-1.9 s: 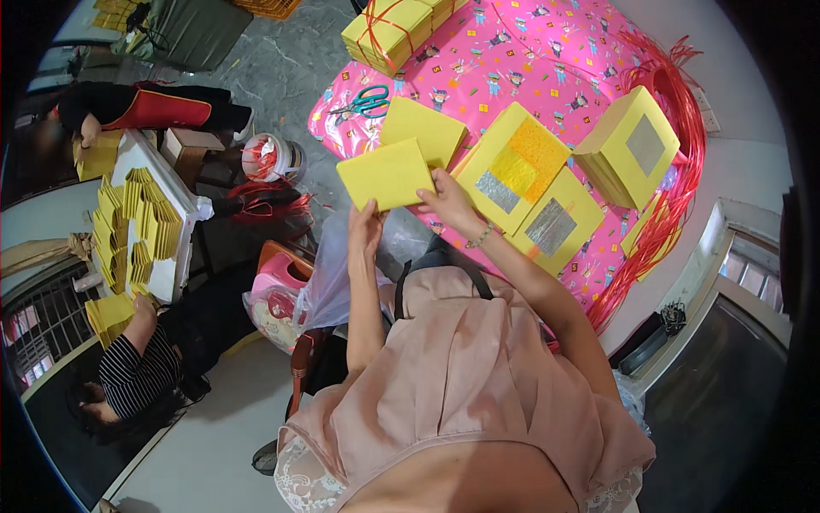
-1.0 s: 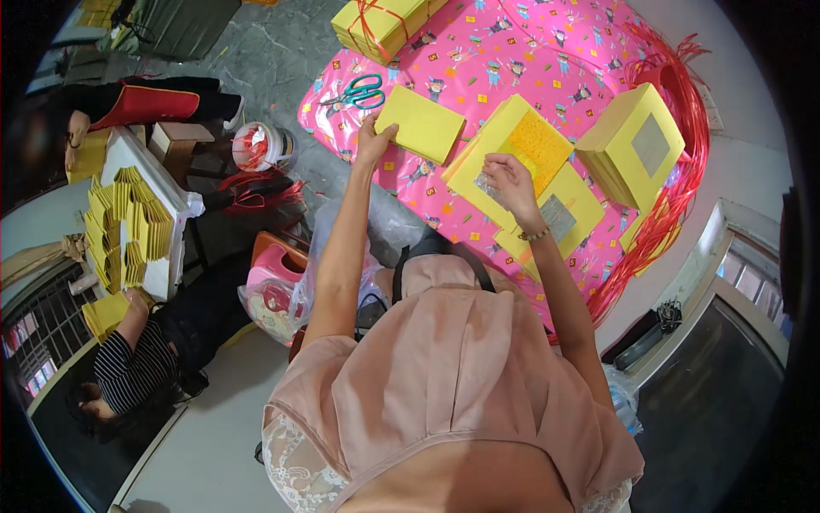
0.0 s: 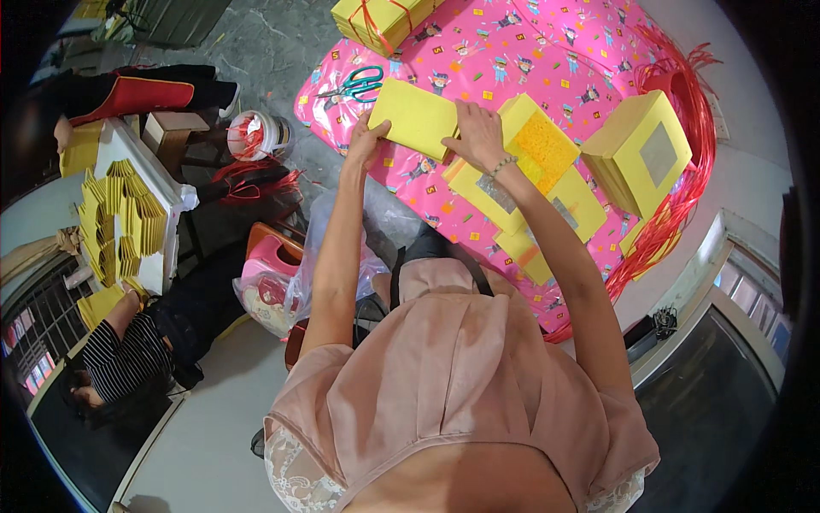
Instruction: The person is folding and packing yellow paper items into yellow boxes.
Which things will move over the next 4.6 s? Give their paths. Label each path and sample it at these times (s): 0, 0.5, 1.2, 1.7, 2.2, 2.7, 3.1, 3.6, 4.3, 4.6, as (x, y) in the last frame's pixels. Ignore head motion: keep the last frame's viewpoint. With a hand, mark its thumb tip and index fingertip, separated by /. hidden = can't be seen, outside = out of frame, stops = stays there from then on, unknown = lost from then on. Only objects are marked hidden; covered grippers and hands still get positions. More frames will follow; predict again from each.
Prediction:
left hand: (390, 119)/(383, 105) (386, 118)/(379, 102) (384, 118)/(378, 105) (385, 118)/(379, 106) (389, 124)/(385, 113) (392, 123)/(383, 108) (396, 122)/(379, 107) (390, 119)/(375, 104) (403, 136)/(388, 108) (469, 202)/(484, 186)
right hand: (448, 137)/(457, 104) (454, 130)/(467, 105) (451, 133)/(463, 113) (456, 120)/(459, 113) (458, 116)/(459, 115) (460, 111)/(458, 116) (452, 143)/(457, 142) (447, 146)/(451, 145) (510, 180)/(515, 175) (512, 243)/(520, 221)

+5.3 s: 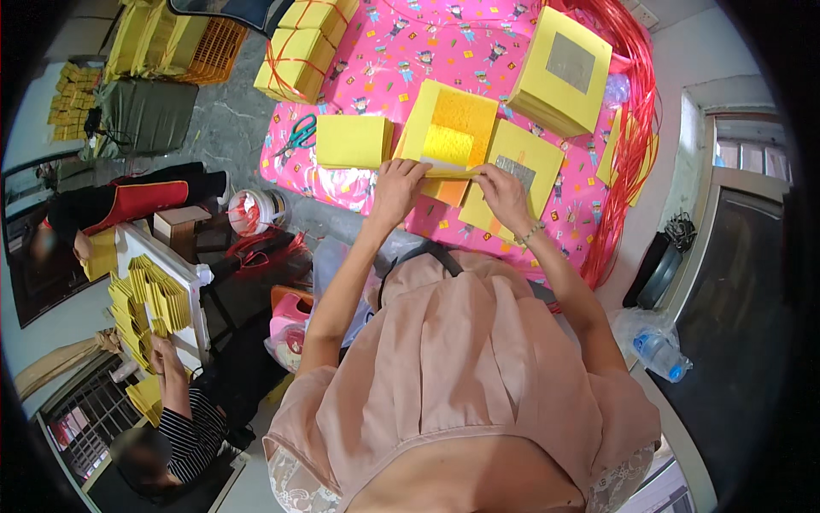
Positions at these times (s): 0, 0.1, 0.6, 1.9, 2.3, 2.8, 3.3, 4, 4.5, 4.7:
yellow paper sheets with silver and gold foil: (450, 139) (454, 138) (453, 122) (452, 122) (452, 120) (449, 122) (447, 117) (437, 110) (476, 125) (471, 151)
left hand: (428, 187)/(431, 165) (432, 171)/(434, 144) (466, 163)/(468, 125) (472, 161)/(468, 123) (469, 160)/(465, 122) (470, 160)/(464, 122) (464, 154)/(460, 116) (449, 148)/(434, 118) (478, 166)/(460, 117) (453, 145)/(429, 111)
right hand: (477, 180)/(477, 173) (481, 166)/(485, 164) (491, 117)/(495, 121) (464, 111)/(467, 98) (482, 140)/(494, 132) (478, 150)/(482, 158) (476, 142)/(489, 144) (430, 150)/(460, 140) (484, 146)/(495, 136) (501, 146)/(496, 135)

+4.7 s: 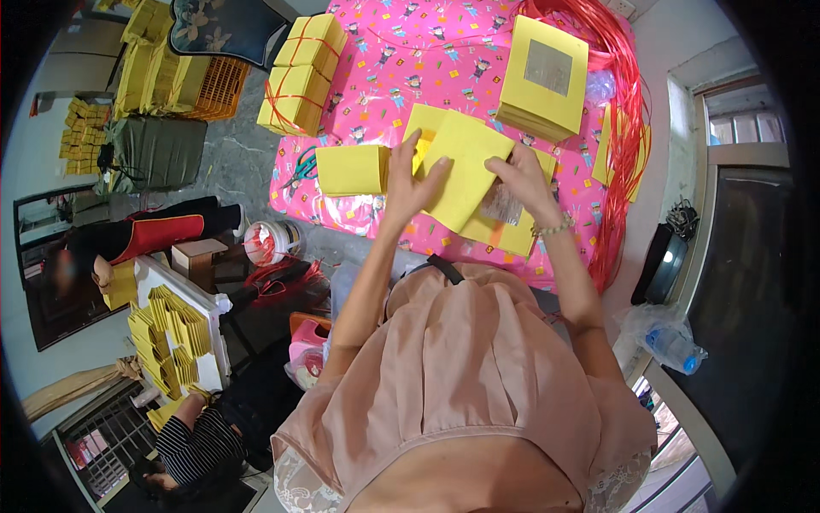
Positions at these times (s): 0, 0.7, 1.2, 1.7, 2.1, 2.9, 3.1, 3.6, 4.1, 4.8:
yellow paper sheets with silver and gold foil: (463, 168) (451, 175) (437, 172) (433, 195) (424, 207) (432, 218) (411, 235) (356, 182) (369, 163) (367, 168)
left hand: (443, 164)/(418, 134) (441, 162)/(447, 165) (422, 162)/(426, 158) (405, 205)/(402, 194) (397, 209)/(398, 200) (406, 224)/(402, 212) (391, 236)/(385, 220) (338, 196)/(326, 185) (355, 176)/(345, 165) (354, 179)/(338, 167)
right hand: (488, 159)/(483, 149) (480, 150)/(474, 163) (460, 196)/(468, 222) (467, 198)/(462, 183) (466, 204)/(452, 188) (462, 214)/(458, 196) (438, 216)/(437, 205) (384, 194)/(387, 190) (399, 174)/(404, 176) (453, 211)/(453, 194)

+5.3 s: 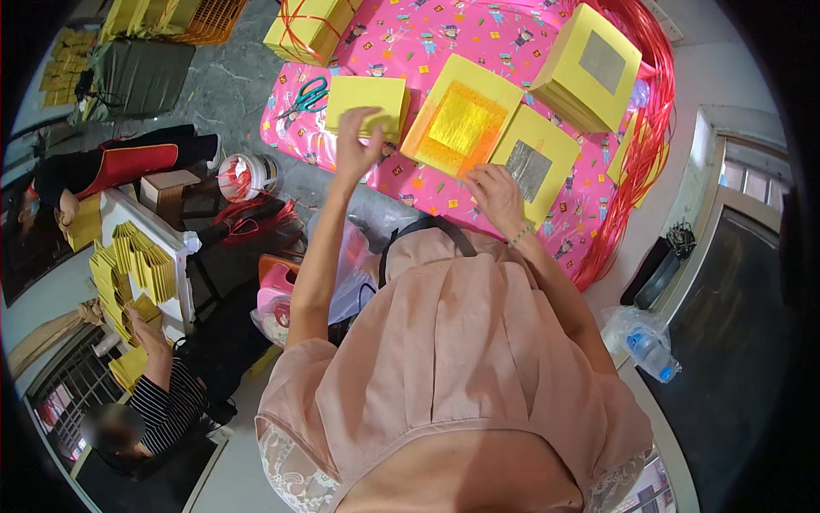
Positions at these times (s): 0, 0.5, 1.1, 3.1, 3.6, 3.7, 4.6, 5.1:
yellow paper sheets with gold foil: (463, 118) (462, 121) (463, 121) (475, 91) stops
left hand: (381, 128)/(377, 111) (427, 167)/(432, 156) (428, 166)/(430, 156) (476, 141)/(483, 106) (477, 141)/(483, 106) (478, 142)/(483, 106) (462, 150)/(456, 102) (457, 130)/(450, 91)
right hand: (469, 184)/(473, 175) (468, 170)/(473, 171) (466, 168)/(470, 171) unknown

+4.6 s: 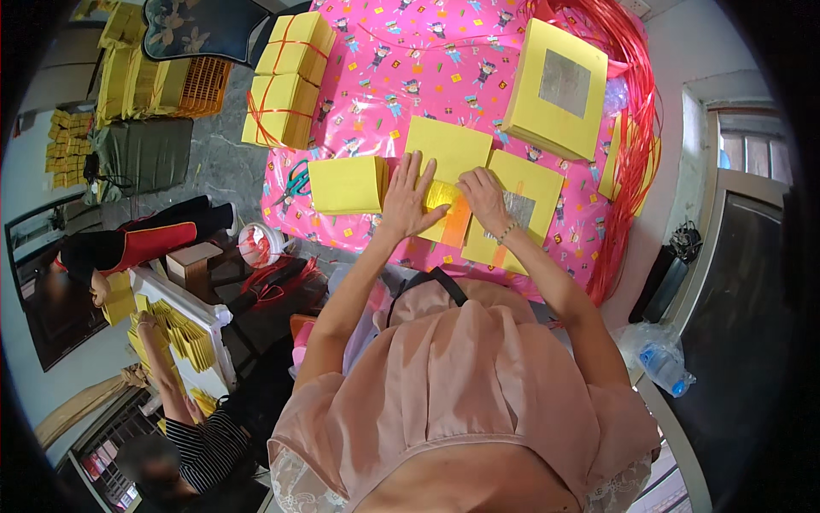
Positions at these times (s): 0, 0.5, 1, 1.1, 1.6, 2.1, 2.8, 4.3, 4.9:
yellow paper sheets with gold foil: (447, 151) (445, 150) (434, 153) (418, 156) (345, 185) stops
yellow paper sheets with gold foil: hidden hidden hidden hidden (439, 178) (439, 178) (439, 178) (439, 173) (444, 152)
left hand: (447, 207)/(432, 160) (438, 189)/(423, 153) (432, 164)/(409, 156) (413, 174)/(391, 164) (345, 195)/(330, 192) (351, 194)/(321, 199) (359, 197)/(340, 182) (441, 210)/(438, 180) (460, 191)/(460, 157)
right hand: (459, 186)/(464, 182) (459, 184)/(460, 168) (454, 190)/(454, 175) (451, 199)/(451, 179) (460, 224)/(458, 212) (458, 232)/(457, 216) (454, 244)/(456, 220) (471, 173)/(476, 167) (459, 136)/(465, 124)

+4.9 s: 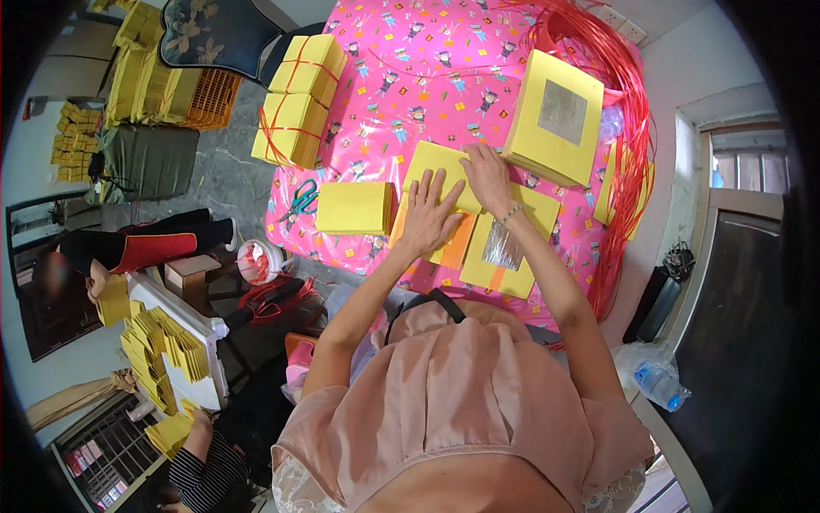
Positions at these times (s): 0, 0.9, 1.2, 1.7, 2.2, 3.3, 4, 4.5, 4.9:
yellow paper sheets with gold foil: (446, 177) (447, 177) (445, 179) (447, 179) (447, 178) (450, 174) (428, 167) (353, 203) (358, 201)
right hand: (461, 162)/(467, 150) (454, 164)/(456, 151) (453, 191)/(458, 178) (470, 208)/(484, 205) (465, 208)/(474, 203) (461, 210)/(467, 197) (461, 211)/(461, 200) (466, 240)/(461, 234) (465, 245)/(460, 240)

